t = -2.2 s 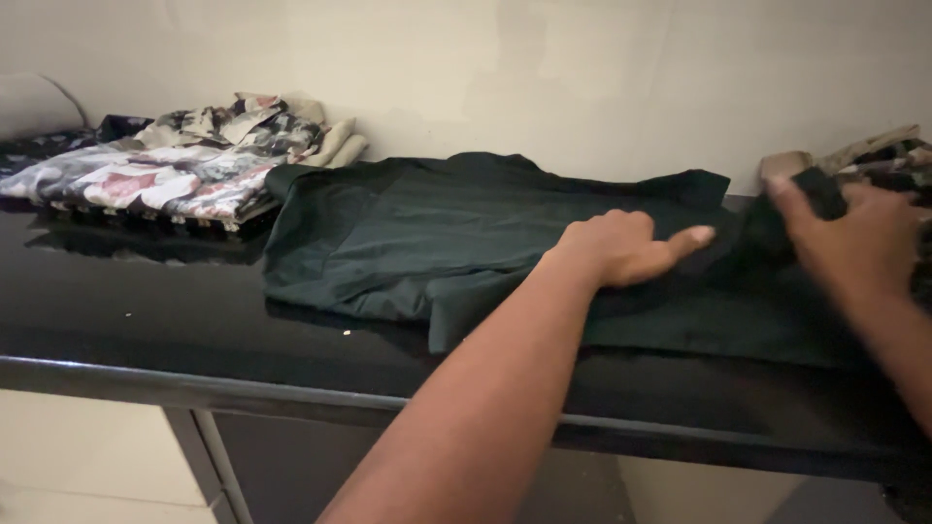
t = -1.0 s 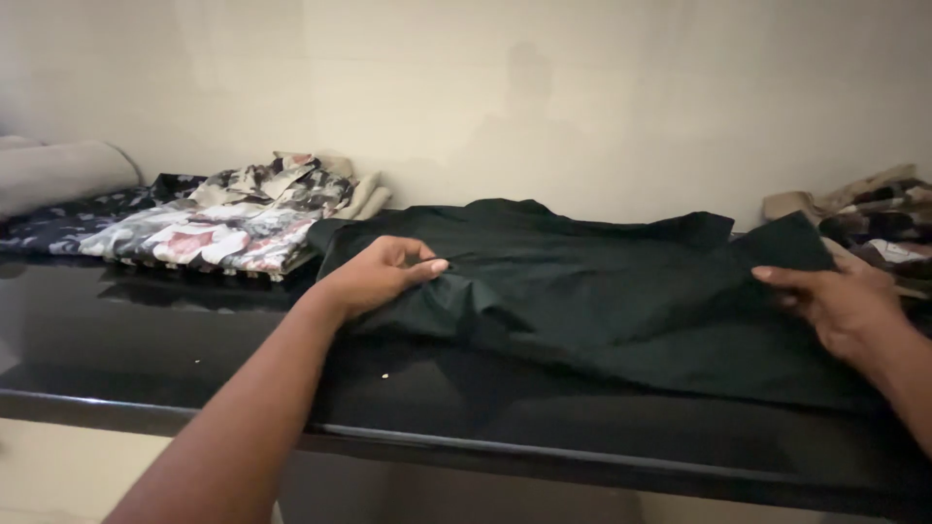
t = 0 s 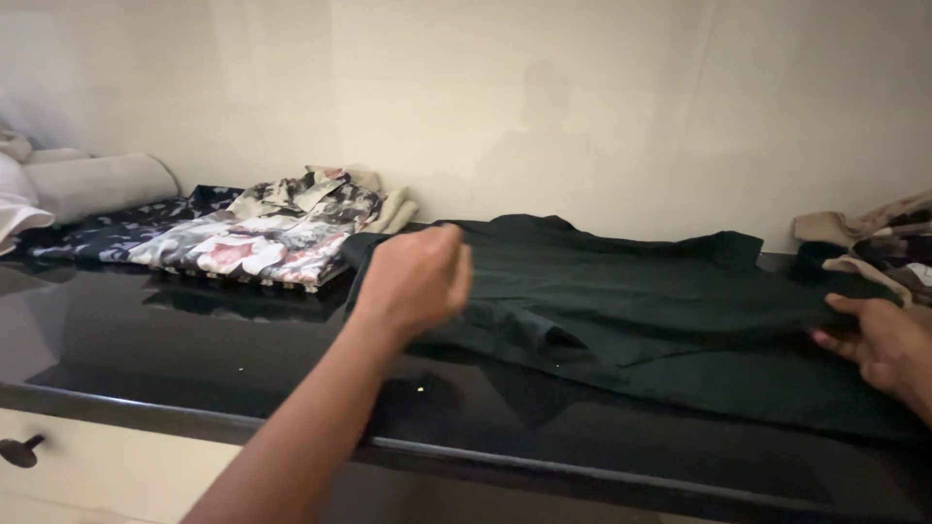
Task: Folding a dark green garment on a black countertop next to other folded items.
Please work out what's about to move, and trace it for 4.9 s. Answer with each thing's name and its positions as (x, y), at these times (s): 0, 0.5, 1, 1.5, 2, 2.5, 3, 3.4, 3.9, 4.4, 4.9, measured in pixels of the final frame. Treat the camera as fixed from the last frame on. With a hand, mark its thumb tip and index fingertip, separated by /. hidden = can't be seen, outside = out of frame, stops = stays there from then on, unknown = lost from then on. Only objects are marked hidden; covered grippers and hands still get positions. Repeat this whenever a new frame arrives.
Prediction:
dark green shirt: (609, 313) (615, 314) (600, 309) (603, 311) (603, 316) (600, 320) (599, 326) (590, 330) (588, 340) (579, 346) (571, 351)
left hand: (467, 255)/(444, 265) (578, 345)/(494, 349) (518, 366)/(526, 324) (521, 369)/(524, 355) (514, 383)/(541, 359) (592, 374)/(597, 347) (404, 323)/(399, 299) (404, 328)/(398, 297) (405, 344)/(391, 309) (469, 347)/(443, 338) (545, 467)/(512, 401)
right hand: (830, 300)/(832, 307) (820, 303)/(810, 316) (818, 300)/(821, 292) (862, 340)/(884, 354) (869, 359)/(899, 342) (720, 376)/(738, 339) (720, 375)/(775, 348) (784, 416)/(757, 366) (812, 427)/(769, 380) (793, 399)/(745, 361) (494, 345)/(488, 328)

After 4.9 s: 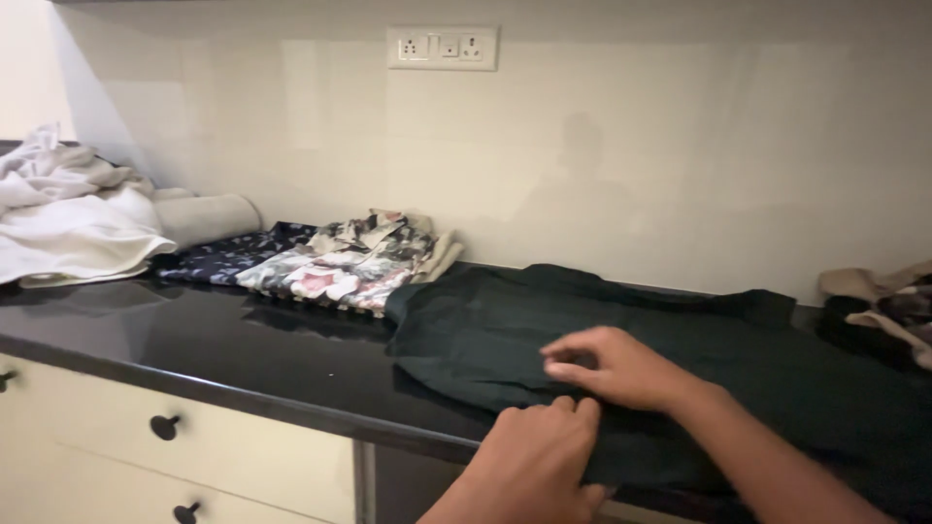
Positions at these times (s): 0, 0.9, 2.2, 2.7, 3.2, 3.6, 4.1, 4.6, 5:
dark green shirt: (641, 386) (621, 381) (600, 332) (609, 342) (627, 359) (635, 348) (657, 345) (682, 342) (678, 357)
left hand: (607, 501)/(571, 431) (595, 405)/(574, 410) (499, 313)/(490, 298) (541, 309)/(540, 272) (586, 312)/(590, 304) (581, 302)/(581, 292) (700, 301)/(691, 296) (716, 320)/(701, 303) (721, 321)/(706, 296)
right hand: (552, 374)/(544, 358) (532, 367)/(529, 366) (756, 364)/(776, 352) (820, 351)/(850, 301) (798, 349)/(840, 295) (822, 293)/(839, 286) (750, 279)/(766, 275) (736, 316)/(722, 296) (766, 316)/(772, 320)

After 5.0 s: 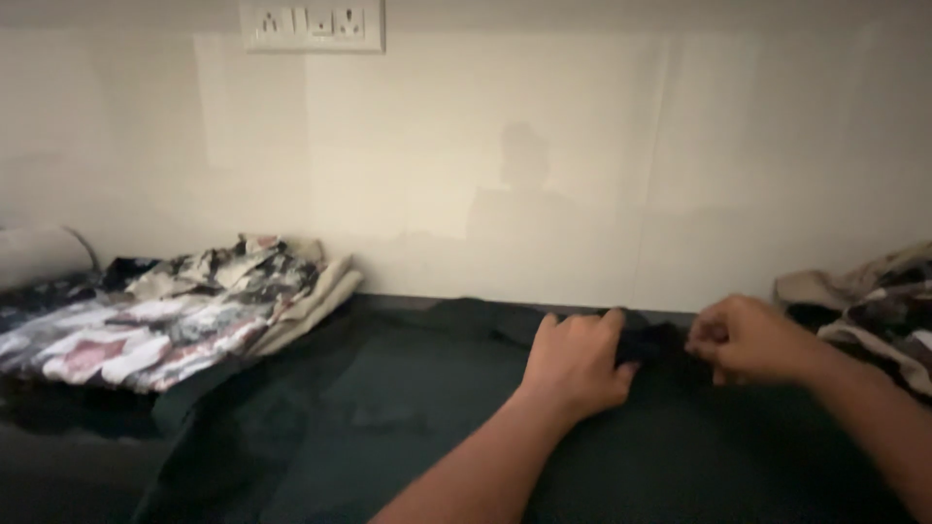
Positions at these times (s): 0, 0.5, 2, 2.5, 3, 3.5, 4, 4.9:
dark green shirt: (575, 437) (568, 461) (567, 473) stops
left hand: (631, 373)/(613, 339) (618, 332)/(630, 307) (632, 366)/(640, 343) (615, 343)/(624, 335) (627, 342)/(627, 340) (624, 349)/(620, 339) (633, 345)/(624, 350) (636, 359)/(639, 335)
right hand: (686, 352)/(694, 355) (661, 317)/(657, 307) (660, 333)/(664, 314) (646, 321)/(647, 334) (654, 328)/(649, 339) (647, 328)/(646, 341) (651, 325)/(655, 345) (667, 313)/(670, 343)

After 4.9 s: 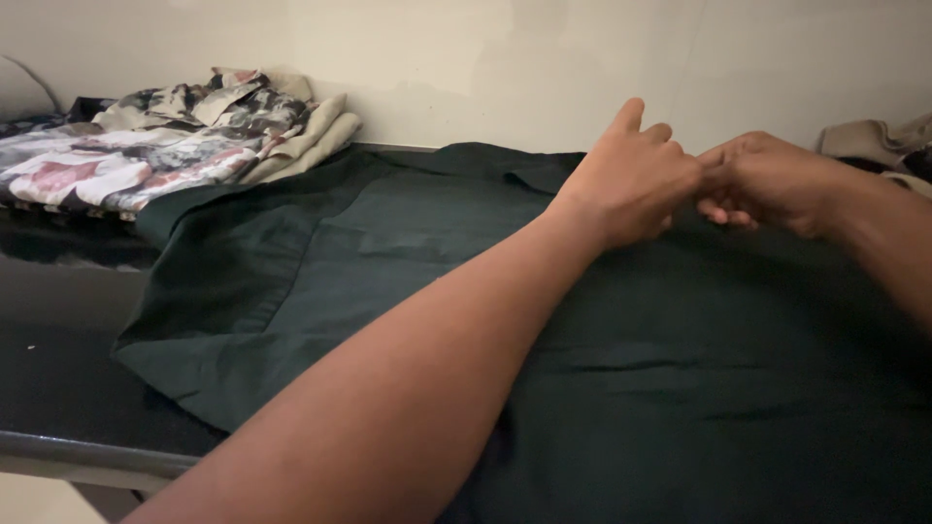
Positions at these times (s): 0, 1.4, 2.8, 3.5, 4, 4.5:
dark green shirt: (578, 309) (576, 307) (578, 311) (575, 310) (563, 318) (559, 325)
left hand: (660, 207)/(666, 180) (652, 211)/(641, 195) (670, 152)/(676, 84) (598, 218)/(618, 106) (453, 168)/(459, 165) (386, 140)/(369, 155)
right hand: (697, 161)/(696, 194) (668, 198)/(659, 208) (690, 72)/(655, 152) (790, 84)/(789, 79) (842, 123)/(858, 116) (816, 194)/(844, 208)

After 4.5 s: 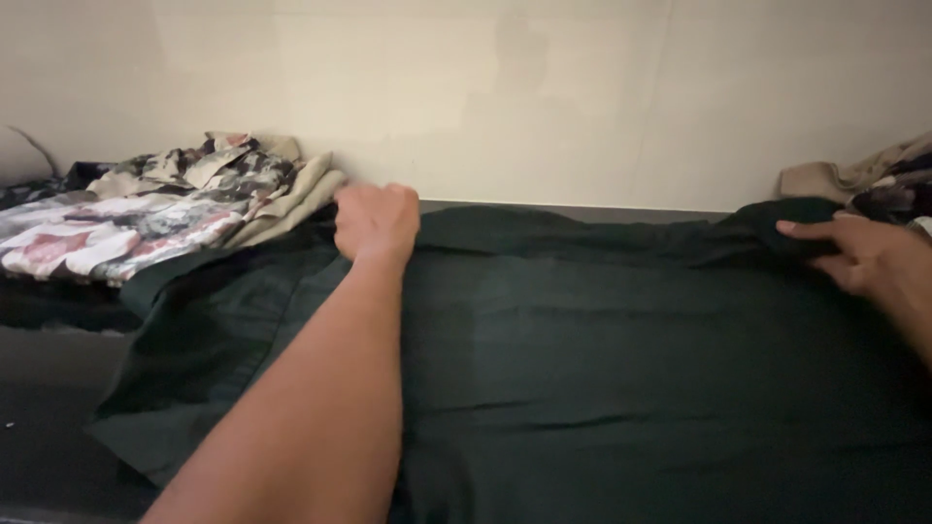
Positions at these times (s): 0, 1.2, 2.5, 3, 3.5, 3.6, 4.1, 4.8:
dark green shirt: (556, 357) (553, 341) (539, 320) (538, 325) (535, 325) (537, 326) (537, 319) (536, 338)
left hand: (388, 188)/(371, 201) (446, 222)/(436, 183) (477, 247)/(471, 204) (491, 241)/(481, 236) (427, 248)/(443, 226) (435, 242)/(453, 234) (430, 231)/(437, 224) (453, 234)/(459, 190)
right hand: (790, 225)/(817, 237) (779, 230)/(782, 195) (709, 278)/(719, 260) (662, 265)/(671, 261) (685, 253)/(701, 242) (686, 270)/(695, 254) (686, 261)/(695, 248) (709, 243)/(686, 227)

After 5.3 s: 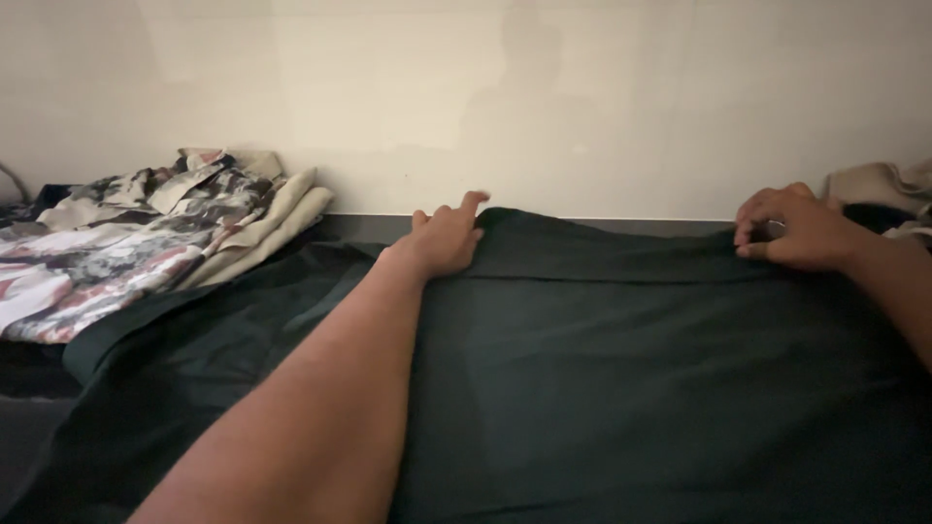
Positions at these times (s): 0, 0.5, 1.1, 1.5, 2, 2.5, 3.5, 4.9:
left hand: (473, 239)/(485, 204) (487, 226)/(489, 216) (492, 242)/(489, 221) (499, 232)/(494, 232) (493, 234)/(505, 219) (492, 295)/(496, 285) (521, 336)/(529, 328) (487, 340)/(479, 313)
right hand: (746, 254)/(745, 243) (735, 250)/(730, 226) (728, 260)/(717, 241) (731, 252)/(725, 243) (765, 253)/(748, 242) (770, 247)/(766, 239) (907, 348)/(881, 335) (884, 342)/(854, 315)

